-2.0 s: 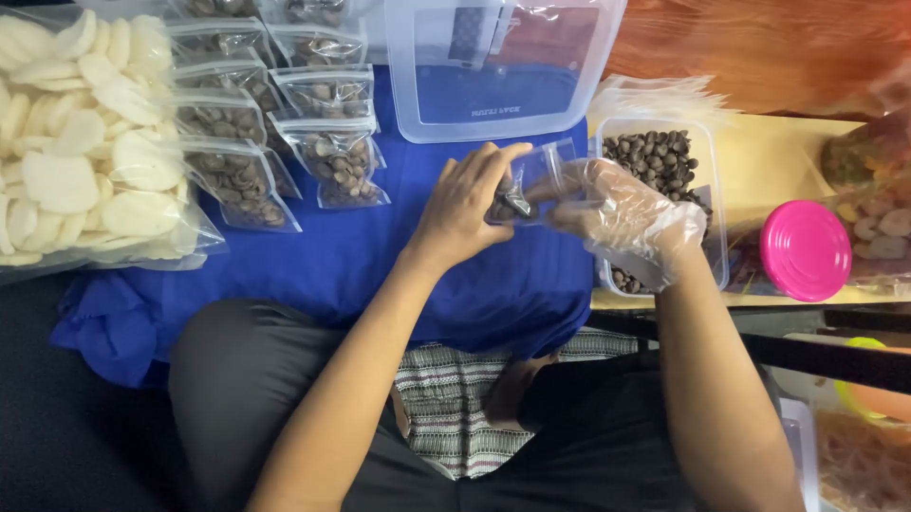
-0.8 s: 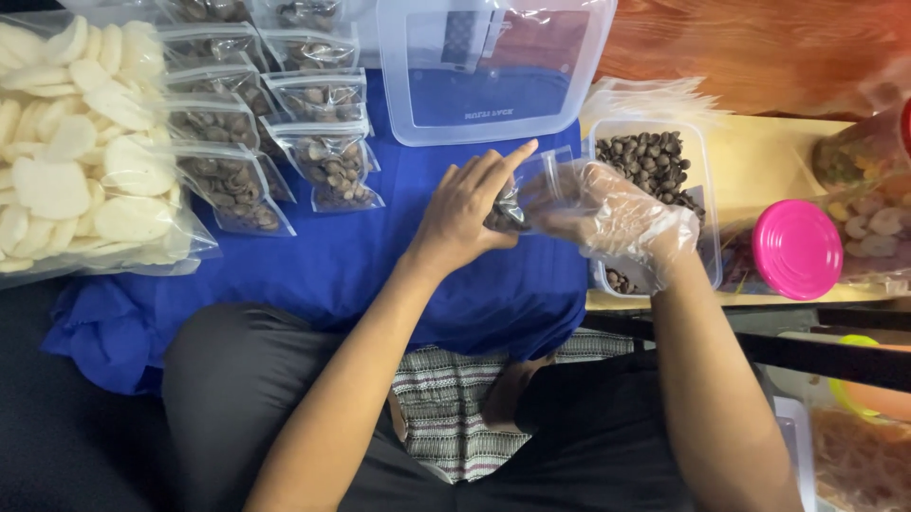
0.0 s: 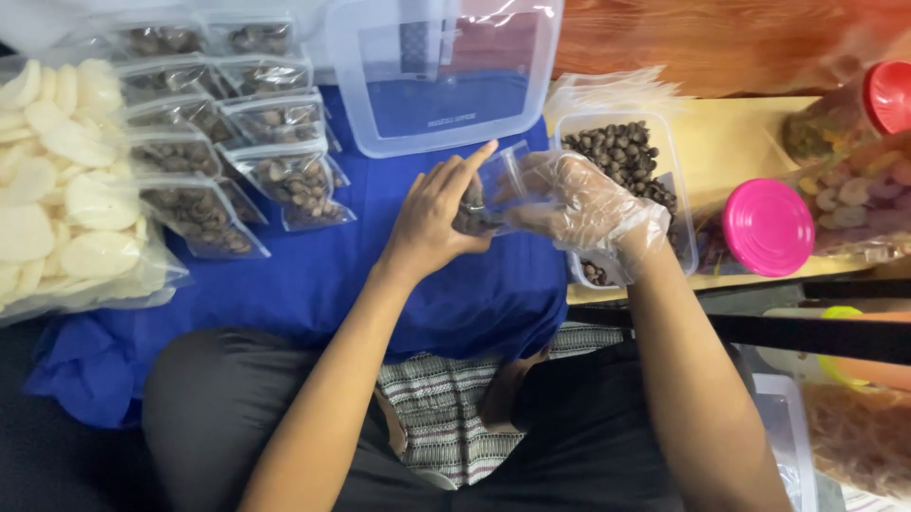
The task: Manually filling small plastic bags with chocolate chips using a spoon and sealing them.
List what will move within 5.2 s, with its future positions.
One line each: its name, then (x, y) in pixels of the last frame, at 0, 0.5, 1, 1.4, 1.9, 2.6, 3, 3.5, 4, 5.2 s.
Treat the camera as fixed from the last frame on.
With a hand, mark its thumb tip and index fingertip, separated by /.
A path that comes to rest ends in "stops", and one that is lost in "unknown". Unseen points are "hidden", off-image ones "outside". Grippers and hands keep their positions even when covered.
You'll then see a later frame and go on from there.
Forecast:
small clear zip bag of chocolate chips: (492, 192) (524, 198) (526, 208) (529, 216) (519, 211) (505, 205) stops
metal spoon: hidden hidden (625, 188) (610, 206) (610, 205) (645, 163) (621, 182) (630, 179) (618, 183) (624, 171)
left hand: (486, 236)/(492, 146) (551, 243)/(537, 127) (557, 246)/(582, 159) (582, 250)/(592, 175) (578, 250)/(583, 183) (560, 236)/(568, 173) stops
right hand: (494, 227)/(489, 194) (512, 208)/(512, 211) (587, 205)/(572, 210) (617, 218)/(618, 211) (626, 218)/(618, 211) (649, 156)/(640, 156) (648, 186)/(643, 193) (665, 189)/(652, 192) (629, 177)/(620, 180) (637, 164)/(627, 164)

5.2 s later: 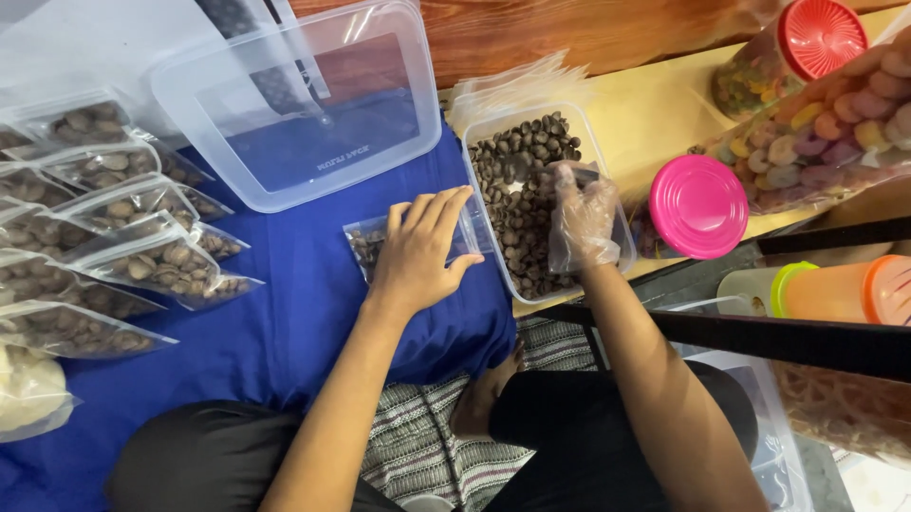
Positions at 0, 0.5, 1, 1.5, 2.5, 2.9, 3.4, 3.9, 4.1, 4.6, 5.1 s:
metal spoon: (544, 171) (539, 175) (543, 178) (544, 179) (542, 176) (557, 175) (568, 182) (515, 215) (529, 216) (583, 172) (556, 182)
left hand: (479, 261)/(470, 194) (479, 260)/(472, 193) (474, 256)/(471, 191) (474, 258)/(472, 191) (470, 253)/(469, 187) (468, 247)/(462, 178) (472, 247)/(456, 177) (479, 251)/(460, 178) (479, 249)/(460, 176) (475, 250)/(465, 182) (470, 252)/(469, 189)
right hand: (556, 161)/(546, 162) (553, 167)/(543, 170) (553, 167)/(544, 171) (556, 172)/(548, 174) (560, 165)/(549, 167) (580, 165)/(569, 166) (599, 171)/(585, 176) (518, 205)/(506, 211) (539, 205)/(527, 209) (602, 160)/(588, 164) (571, 177)/(563, 178)

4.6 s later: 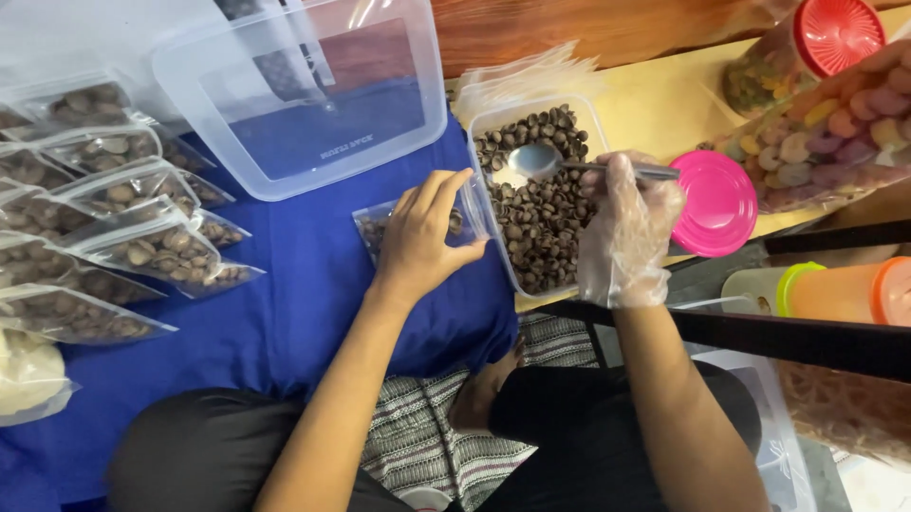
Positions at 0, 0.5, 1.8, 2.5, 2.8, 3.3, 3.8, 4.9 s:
metal spoon: (591, 166) (562, 176) (541, 184) (541, 183) (557, 176) (547, 175) (574, 163) (521, 214)
right hand: (610, 154)/(596, 159) (578, 172)/(569, 173) (557, 174)/(548, 176) (554, 175)/(547, 178) (575, 167)/(567, 169) (557, 169)/(546, 170) (598, 158)/(586, 159) (528, 212)/(515, 211)

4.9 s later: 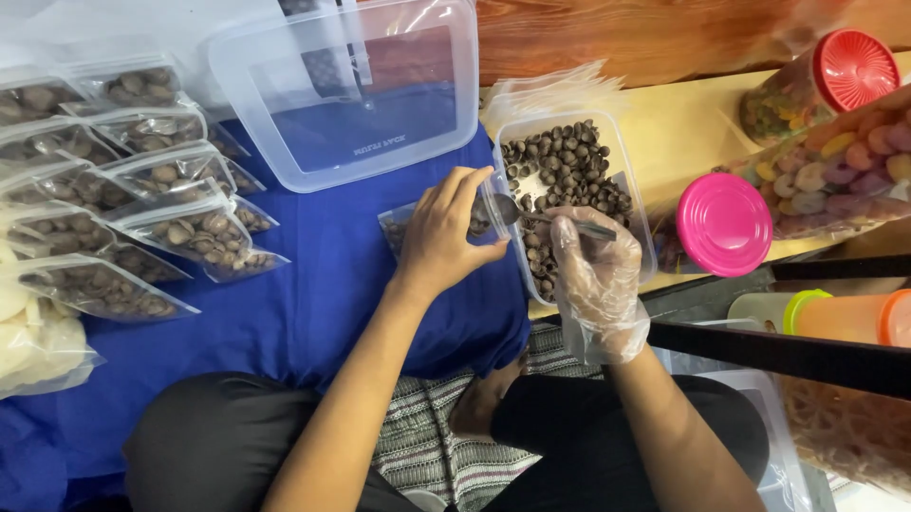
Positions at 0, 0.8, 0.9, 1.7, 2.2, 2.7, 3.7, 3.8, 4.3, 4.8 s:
metal spoon: (551, 220) (630, 169) (618, 174) (577, 186) (562, 188) (579, 182) (587, 184) (592, 184) (603, 189) (551, 223)
right hand: (558, 219)/(545, 218) (639, 171)/(631, 165) (623, 179)/(618, 170) (591, 181)/(579, 180) (570, 182)/(562, 180) (594, 177)/(582, 178) (608, 179)/(598, 177) (611, 181)/(601, 179) (627, 180)/(614, 179) (558, 220)/(544, 217)

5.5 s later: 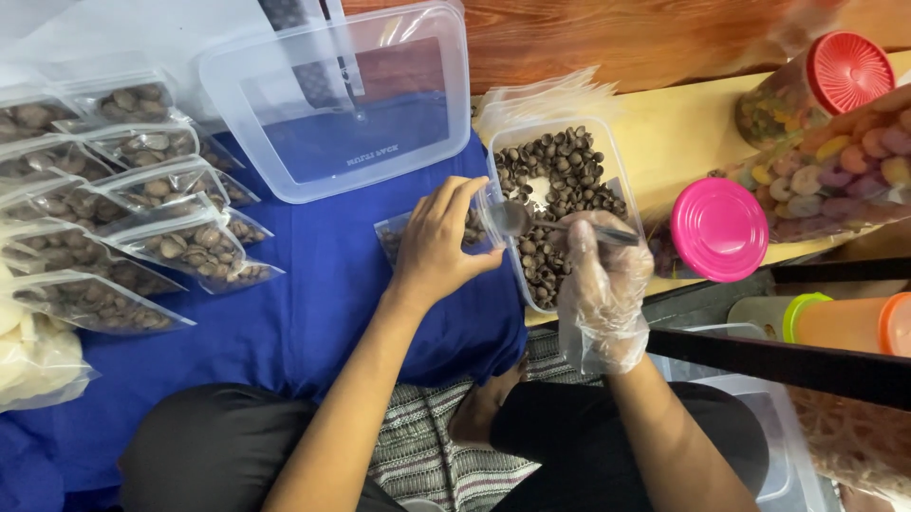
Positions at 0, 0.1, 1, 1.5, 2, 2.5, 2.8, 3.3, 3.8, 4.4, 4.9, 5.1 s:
metal spoon: (562, 228) (557, 228) (571, 220) (560, 220) (592, 187) (572, 195) (577, 193) (587, 190) (572, 216) (607, 193) (575, 193) (613, 182)
left hand: (501, 250)/(487, 185) (501, 251)/(486, 185) (500, 251)/(490, 183) (500, 254)/(492, 187) (492, 254)/(491, 194) (495, 256)/(493, 194) (495, 255)/(493, 193) (496, 253)/(490, 193) (498, 253)/(489, 185) (497, 253)/(493, 189) (504, 264)/(506, 202) (505, 266)/(506, 202)
right hand: (576, 215)/(556, 221) (569, 223)/(554, 225) (590, 215)/(572, 218) (574, 211)/(557, 220) (614, 201)/(606, 205) (582, 190)/(574, 188) (591, 190)/(584, 189) (609, 185)/(599, 185) (582, 212)/(576, 210) (625, 193)/(617, 190) (587, 196)/(586, 189) (618, 187)/(609, 185)

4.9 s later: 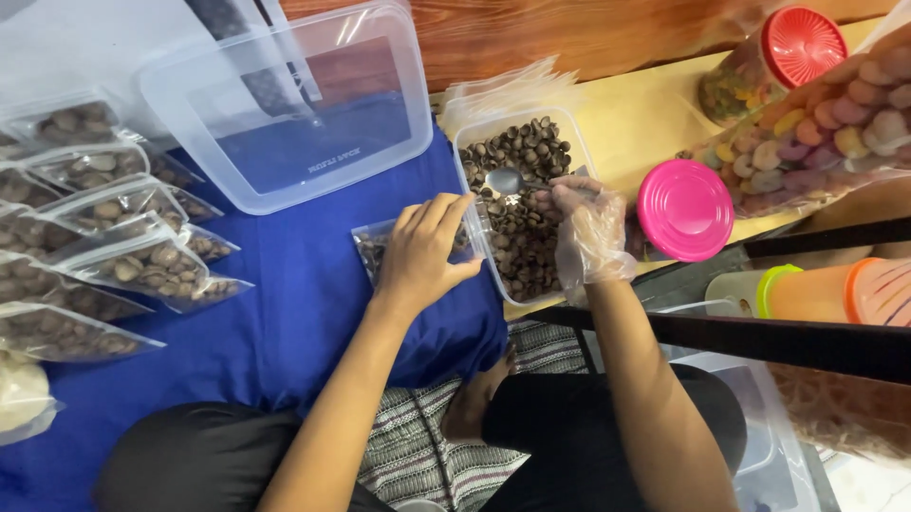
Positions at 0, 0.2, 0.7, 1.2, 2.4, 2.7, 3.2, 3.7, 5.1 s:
small clear zip bag of chocolate chips: (417, 240) (417, 240) (416, 239) (416, 239) (415, 239) (413, 239) (414, 238) (415, 239) (393, 234)
metal spoon: (541, 185) (577, 172) (561, 173) (548, 176) (571, 255) (565, 195) (550, 192) (538, 203) hidden
left hand: (475, 261)/(472, 200) (476, 263)/(471, 199) (475, 262)/(469, 198) (476, 259)/(468, 196) (475, 259)/(468, 195) (475, 259)/(466, 195) (476, 259)/(466, 195) (476, 258)/(466, 194) (397, 244)/(387, 241)
right hand: (553, 187)/(552, 181) (581, 176)/(573, 175) (560, 170)/(553, 164) (561, 183)/(551, 179) (572, 248)/(565, 245) (566, 203)/(556, 200) (552, 195)/(540, 193) (541, 221)/(552, 214) (444, 212)/(441, 204)

